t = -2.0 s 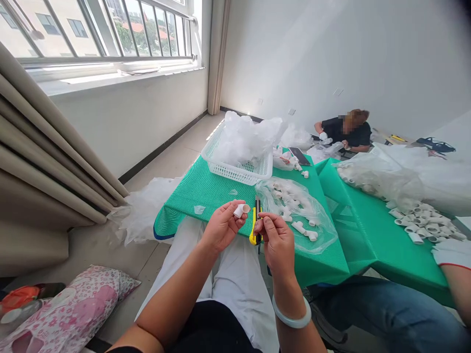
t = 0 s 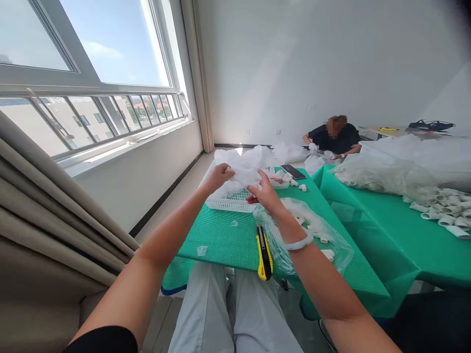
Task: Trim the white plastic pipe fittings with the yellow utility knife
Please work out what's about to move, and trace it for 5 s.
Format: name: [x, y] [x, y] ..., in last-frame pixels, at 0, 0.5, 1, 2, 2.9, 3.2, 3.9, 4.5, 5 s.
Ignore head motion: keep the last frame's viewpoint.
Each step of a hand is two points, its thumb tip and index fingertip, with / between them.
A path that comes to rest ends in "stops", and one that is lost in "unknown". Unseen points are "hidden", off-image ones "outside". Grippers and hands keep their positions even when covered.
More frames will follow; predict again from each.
clear plastic bag: [241, 180] [252, 207] [251, 251] [234, 263] [235, 219] [233, 239] [148, 246] [162, 244] hidden
left hand: [235, 172]/[232, 175] [227, 216]/[227, 214] [242, 240]/[237, 244] [242, 252]/[233, 217] [201, 214]/[207, 210] [209, 234]/[216, 221] [112, 263]/[125, 249] [161, 263]/[159, 257] [254, 247]/[260, 244]
right hand: [248, 186]/[251, 174] [274, 206]/[270, 204] [278, 246]/[272, 248] [234, 239]/[225, 230] [265, 223]/[258, 228] [253, 247]/[254, 235] [172, 227]/[172, 227] [178, 236]/[175, 233] [260, 241]/[252, 240]

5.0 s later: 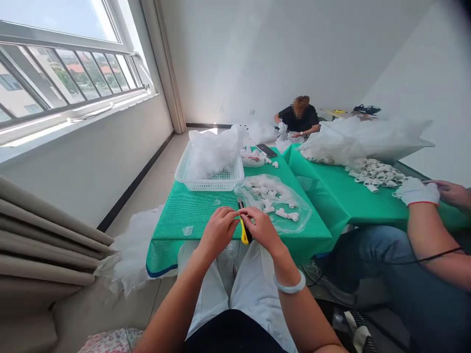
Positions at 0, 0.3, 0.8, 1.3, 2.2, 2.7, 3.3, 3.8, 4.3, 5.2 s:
white plastic tee fitting: hidden [282, 210] [269, 209] [225, 211] stops
left hand: [237, 220]/[242, 217] [272, 218]/[277, 213] [257, 211]/[258, 207] [222, 208]/[225, 205] [227, 208]/[231, 208] [227, 210]/[230, 207] [226, 208]/[228, 207] [229, 211]/[230, 210] [225, 207]/[227, 206] [225, 209]/[228, 207]
right hand: [242, 215]/[235, 215] [285, 211]/[282, 208] [267, 213]/[266, 208] [234, 222]/[234, 212] [232, 216]/[231, 214] [230, 217]/[229, 214] [236, 219]/[230, 215] [228, 216]/[221, 218] [240, 210]/[234, 207] [236, 217]/[228, 215]

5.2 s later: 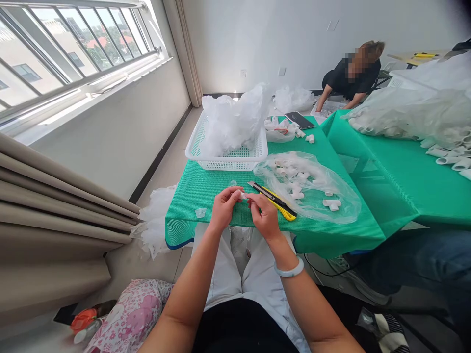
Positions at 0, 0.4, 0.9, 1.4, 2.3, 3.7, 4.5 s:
left hand: [240, 192]/[243, 190] [244, 194]/[245, 192] [239, 191]/[242, 189] [248, 201]/[249, 191] [245, 206]/[247, 197] [242, 208]/[246, 196] [242, 208]/[243, 194]
right hand: [252, 203]/[242, 199] [247, 203]/[239, 200] [249, 193]/[244, 200] [245, 199]/[242, 198] [248, 206]/[240, 203] stops

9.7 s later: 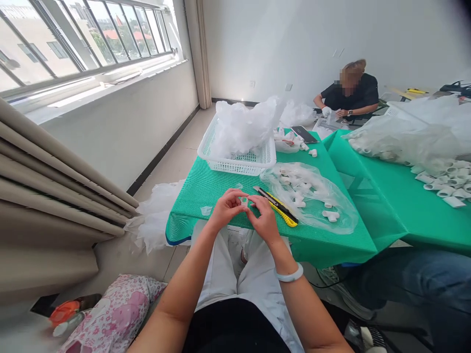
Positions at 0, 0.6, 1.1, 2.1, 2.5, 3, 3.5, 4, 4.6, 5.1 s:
yellow utility knife: [279, 208] [279, 208] [264, 194] [255, 236] [258, 234] [262, 239] [258, 223] [255, 223] [261, 193] [256, 195]
white plastic tee fitting: [244, 201] [244, 203] [239, 199] [244, 205] [246, 205] [245, 208] [245, 211] [246, 211] [243, 204] [242, 205]
left hand: [249, 208]/[246, 198] [250, 210]/[247, 201] [238, 197]/[241, 195] [245, 204]/[247, 201] [245, 205]/[247, 202] [245, 204]/[249, 203] [245, 205]/[252, 207] [244, 204]/[252, 209] [242, 209]/[246, 197] [239, 210]/[245, 201]
right hand: [246, 207]/[245, 199] [246, 209]/[243, 200] [261, 196]/[261, 194] [243, 210]/[245, 220] [243, 211]/[244, 218] [247, 212]/[251, 225] [245, 214]/[249, 218] [245, 216]/[248, 222] [257, 196]/[257, 186] [255, 202]/[246, 193]

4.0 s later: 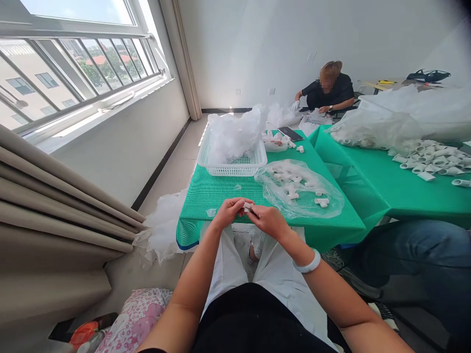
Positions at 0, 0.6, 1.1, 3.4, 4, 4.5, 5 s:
yellow utility knife: [257, 216] [258, 190] [253, 191] hidden [249, 206] stops
white plastic tee fitting: [247, 207] [244, 200] [244, 202] [253, 196] [267, 207] [271, 211] hidden
clear plastic bag: hidden hidden hidden [242, 190] [254, 213] [253, 223] [243, 207]
left hand: [245, 200]/[253, 205] [243, 205]/[246, 194] [241, 205]/[245, 198] [231, 193]/[237, 183] [247, 213]/[251, 212] [238, 209]/[241, 208] [222, 201]/[225, 212]
right hand: [247, 212]/[251, 217] [255, 194]/[254, 185] [254, 198]/[246, 191] [255, 193]/[248, 192] [269, 200]/[261, 202] [274, 202]/[266, 204] [264, 205]/[260, 206]

